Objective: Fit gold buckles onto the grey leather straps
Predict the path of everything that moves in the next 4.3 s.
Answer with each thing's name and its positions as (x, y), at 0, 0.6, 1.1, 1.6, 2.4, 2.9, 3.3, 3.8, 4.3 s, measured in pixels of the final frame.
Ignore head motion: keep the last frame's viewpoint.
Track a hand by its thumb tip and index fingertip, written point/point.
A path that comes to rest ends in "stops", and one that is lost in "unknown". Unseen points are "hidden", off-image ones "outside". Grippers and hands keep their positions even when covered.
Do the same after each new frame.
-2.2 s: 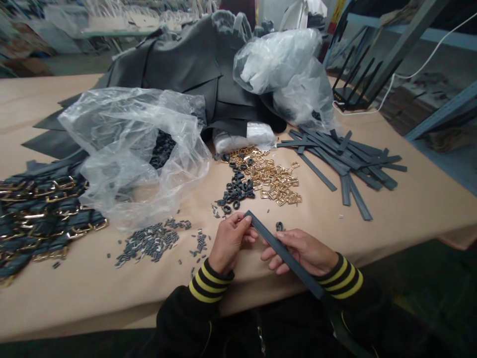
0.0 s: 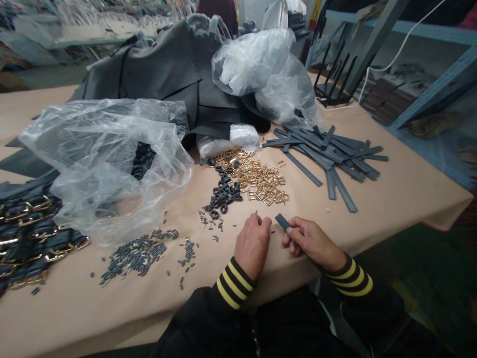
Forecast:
grey leather strap: (297, 239) (270, 234) (260, 231) (268, 221) (291, 227) (261, 226) (265, 239) (267, 237) (261, 231)
gold buckle: hidden hidden hidden hidden (252, 202) (246, 236) (244, 236) (246, 234) (243, 231)
left hand: (266, 229)/(269, 231) (261, 232)/(260, 230) (263, 236)/(261, 237) (256, 211)/(258, 217) (254, 199)/(256, 202) (251, 227)/(251, 232) (248, 231)/(246, 231) (248, 233)/(247, 230) (247, 235)/(244, 237)
right hand: (284, 229)/(286, 236) (270, 235)/(275, 244) (262, 232)/(262, 233) (269, 223)/(271, 233) (274, 215)/(274, 217) (250, 233)/(251, 233) (248, 237)/(250, 240) (250, 238)/(253, 242) (258, 228)/(256, 227)

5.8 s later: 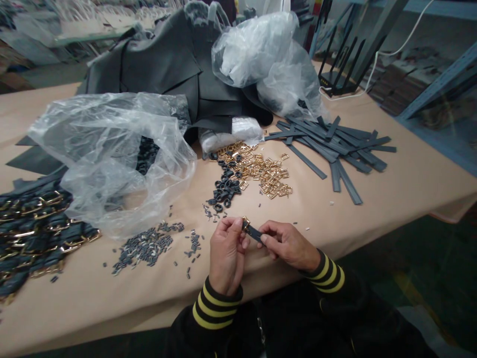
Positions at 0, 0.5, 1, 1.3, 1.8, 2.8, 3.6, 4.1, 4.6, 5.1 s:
grey leather strap: (256, 236) (260, 240) (253, 237) (250, 236) (250, 232) (258, 231) (258, 245) (267, 246) (255, 238) (273, 213)
gold buckle: (245, 225) (245, 231) (258, 240) (254, 239) (256, 235) (260, 227) (249, 245) (248, 241) (235, 240) (226, 234)
left hand: (242, 220)/(237, 224) (247, 229)/(244, 227) (258, 235)/(253, 238) (255, 239)/(255, 237) (250, 233)/(252, 233) (251, 236)/(258, 231) (246, 245)/(248, 245) (254, 243)/(248, 245) (247, 240)/(243, 245) (237, 233)/(236, 240)
right hand: (260, 239)/(258, 242) (265, 245)/(261, 245) (259, 242)/(263, 237) (259, 242)/(254, 240) (261, 236)/(257, 238) (262, 232)/(265, 227) (265, 249)/(261, 242) (265, 256)/(266, 248) (256, 241)/(256, 242) (214, 208)/(216, 208)

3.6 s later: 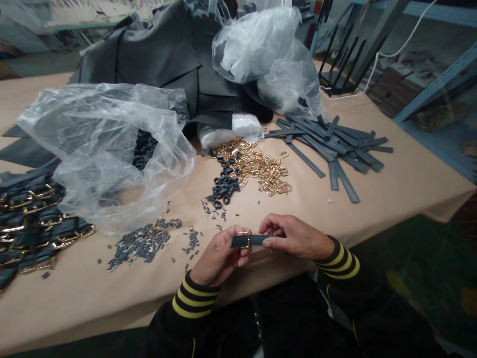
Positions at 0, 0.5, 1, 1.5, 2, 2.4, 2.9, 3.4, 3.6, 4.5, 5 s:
grey leather strap: (257, 241) (266, 242) (254, 234) (272, 210) (240, 224) (257, 211) (260, 211) (262, 211) (261, 212) (263, 212) (264, 230)
gold buckle: (248, 241) (247, 238) (234, 236) (225, 230) (226, 230) (231, 231) (234, 230) (234, 229) (233, 230) (235, 233) (231, 235)
small grey leather loop: hidden hidden hidden hidden (245, 213) (250, 217) (252, 222) (250, 222) (249, 225) (243, 230) (254, 232)
left hand: (246, 241)/(247, 241) (253, 239)/(247, 242) (246, 236)/(242, 241) (237, 229)/(235, 236) (235, 228)/(236, 234) (240, 228)/(239, 233) (243, 230)/(242, 236) (244, 228)/(241, 233) (243, 229)/(241, 234) (248, 235)/(246, 235) (245, 235)/(240, 239)
right hand: (264, 245)/(260, 238) (264, 252)/(265, 244) (255, 237)/(255, 239) (213, 204)/(214, 204) (246, 214)/(248, 216) (253, 224)/(254, 225) (255, 221)/(250, 221) (253, 222)/(248, 220) (252, 226)/(247, 221) (248, 233)/(243, 233) (266, 235)/(272, 235)

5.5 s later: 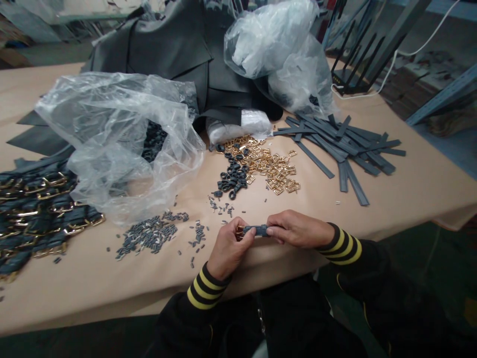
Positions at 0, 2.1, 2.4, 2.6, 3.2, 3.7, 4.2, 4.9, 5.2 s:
grey leather strap: (315, 159) (310, 162) (273, 211) (269, 231) (279, 238) (279, 241) (289, 211) (265, 231) (281, 244)
right hand: (269, 233)/(277, 243) (311, 166)/(318, 169) (280, 216)/(284, 218) (272, 234)/(277, 235) (267, 219)/(262, 231) (262, 229)/(263, 232) (290, 199)/(292, 195) (266, 234)/(267, 238) (263, 228)/(264, 231)

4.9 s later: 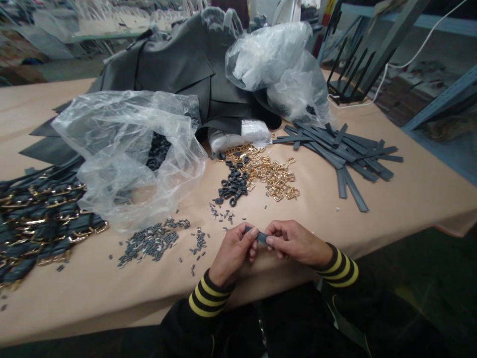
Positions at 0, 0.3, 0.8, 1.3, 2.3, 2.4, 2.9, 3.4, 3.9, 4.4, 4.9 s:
grey leather strap: (264, 239) (280, 253) (269, 230) (268, 225) (266, 230) (266, 228) (265, 229) (268, 222) (309, 218) (301, 225) (287, 222)
small grey leather loop: hidden hidden hidden (243, 210) (259, 224) (262, 225) (262, 227) (271, 224) hidden hidden hidden
gold buckle: hidden hidden hidden hidden hidden hidden hidden hidden hidden (277, 210) (274, 228)
left hand: (260, 230)/(257, 239) (260, 230)/(264, 231) (233, 205)/(234, 203) (247, 212)/(244, 212) (256, 225)/(255, 224) (256, 224)/(255, 222) (257, 223)/(253, 221) (259, 215)/(261, 226) (281, 191)/(277, 190) (275, 214)/(282, 213) (268, 232)/(276, 226)
right hand: (266, 242)/(267, 246) (262, 236)/(264, 238) (267, 231)/(269, 230) (264, 225)/(267, 230) (265, 230)/(266, 241) (268, 227)/(267, 239) (267, 225)/(264, 229) (270, 228)/(273, 236) (300, 205)/(298, 208) (287, 209)/(281, 208) (274, 221)/(273, 223)

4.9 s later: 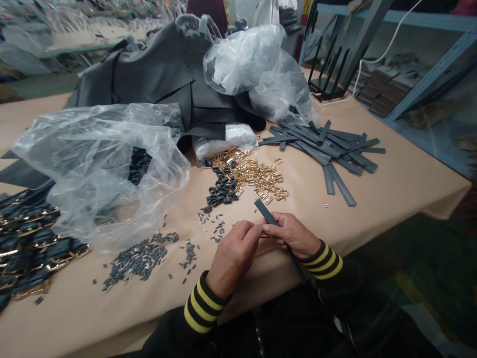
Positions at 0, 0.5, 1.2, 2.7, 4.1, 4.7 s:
grey leather strap: (276, 226) (277, 238) (278, 242) (258, 240) (255, 241) (250, 240)
gold buckle: (263, 233) (258, 229) (259, 231) (261, 247) (259, 250) (257, 245)
left hand: (257, 238)/(265, 230) (253, 237)/(260, 234) (260, 239)/(261, 240) (261, 241)/(259, 242) (261, 250)/(261, 247) (254, 238)/(254, 240)
right hand: (263, 226)/(262, 227) (260, 230)/(258, 228) (261, 234)/(262, 233) (263, 247)/(263, 243) (259, 247)/(262, 250) (260, 247)/(257, 249)

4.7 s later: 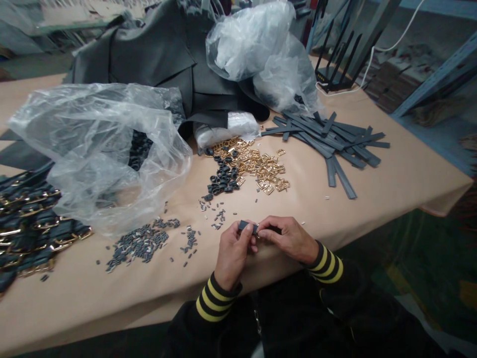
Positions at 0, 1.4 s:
right hand: (260, 234)/(257, 236) (260, 235)/(264, 228)

